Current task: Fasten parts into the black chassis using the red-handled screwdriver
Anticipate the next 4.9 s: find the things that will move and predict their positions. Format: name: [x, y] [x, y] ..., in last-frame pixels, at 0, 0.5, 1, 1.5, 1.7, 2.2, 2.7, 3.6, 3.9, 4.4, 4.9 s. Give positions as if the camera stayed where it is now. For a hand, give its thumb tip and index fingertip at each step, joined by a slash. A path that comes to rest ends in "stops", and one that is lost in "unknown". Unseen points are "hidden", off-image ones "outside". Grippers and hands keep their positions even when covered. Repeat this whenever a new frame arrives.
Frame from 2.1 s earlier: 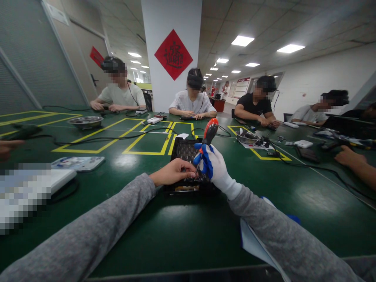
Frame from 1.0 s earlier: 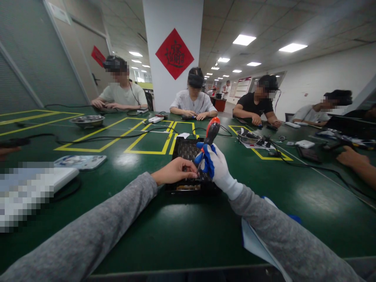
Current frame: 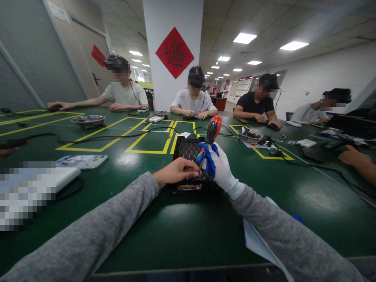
left hand: [199, 176]/[200, 176] [199, 177]/[200, 177] [199, 177]/[200, 177] [200, 176]/[200, 177] [200, 177]/[197, 176] [200, 177]/[198, 176] [200, 178]/[198, 177] [199, 170]/[186, 169] stops

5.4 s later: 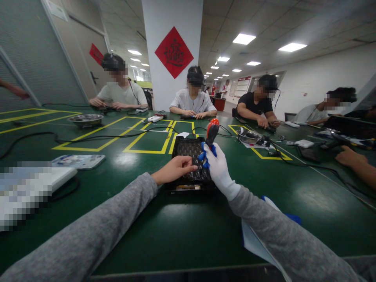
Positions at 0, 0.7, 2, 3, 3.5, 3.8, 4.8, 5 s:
red-handled screwdriver: [209, 142] [208, 143] [225, 140] [207, 145] [221, 141] [218, 141] [210, 143] [211, 144]
left hand: [198, 168]/[186, 170] [198, 168]/[186, 170] [196, 167]/[193, 171] [189, 163]/[187, 170] [190, 162]/[187, 171] [193, 161]/[191, 171] [197, 168]/[197, 182] [198, 167]/[198, 178]
right hand: [206, 146]/[205, 150] [206, 146]/[205, 151] [220, 144]/[214, 139] [202, 157]/[194, 148] [213, 149]/[209, 141] [216, 146]/[208, 147] [207, 149]/[202, 153] [210, 148]/[204, 153]

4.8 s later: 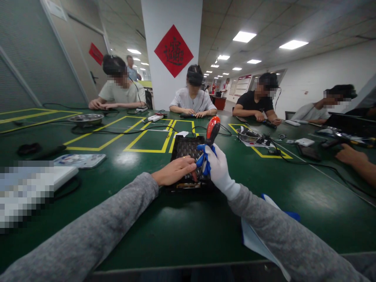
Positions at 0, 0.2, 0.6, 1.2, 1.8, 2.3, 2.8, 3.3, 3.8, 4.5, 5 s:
left hand: [196, 166]/[197, 180] [197, 165]/[197, 176] [202, 170]/[194, 172] [200, 168]/[196, 178] [198, 163]/[198, 181] [198, 162]/[198, 179] [201, 176]/[201, 176] stops

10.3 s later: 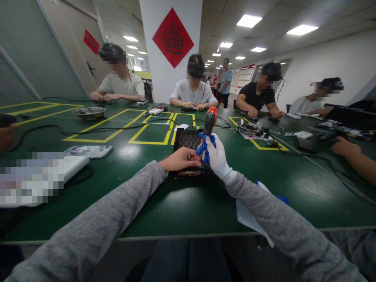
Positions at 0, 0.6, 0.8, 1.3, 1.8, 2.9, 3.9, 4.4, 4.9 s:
red-handled screwdriver: [207, 133] [206, 134] [206, 133] [206, 133] [208, 132] [165, 135] [170, 141] stops
black chassis: [190, 154] [190, 154] [190, 154] [190, 154] [190, 154] [191, 157] [272, 156] [272, 161] [272, 160]
left hand: [202, 166]/[199, 165] [202, 165]/[200, 166] [202, 165]/[201, 167] [202, 165]/[200, 165] [201, 160]/[201, 160] [167, 140]/[163, 144] [172, 144]/[167, 147] stops
right hand: [207, 137]/[202, 138] [207, 137]/[202, 138] [206, 137]/[201, 138] [207, 138]/[202, 139] [209, 137]/[206, 136] [213, 133]/[206, 136] [285, 154]/[286, 156] [288, 159]/[289, 162] [275, 175]/[280, 172]

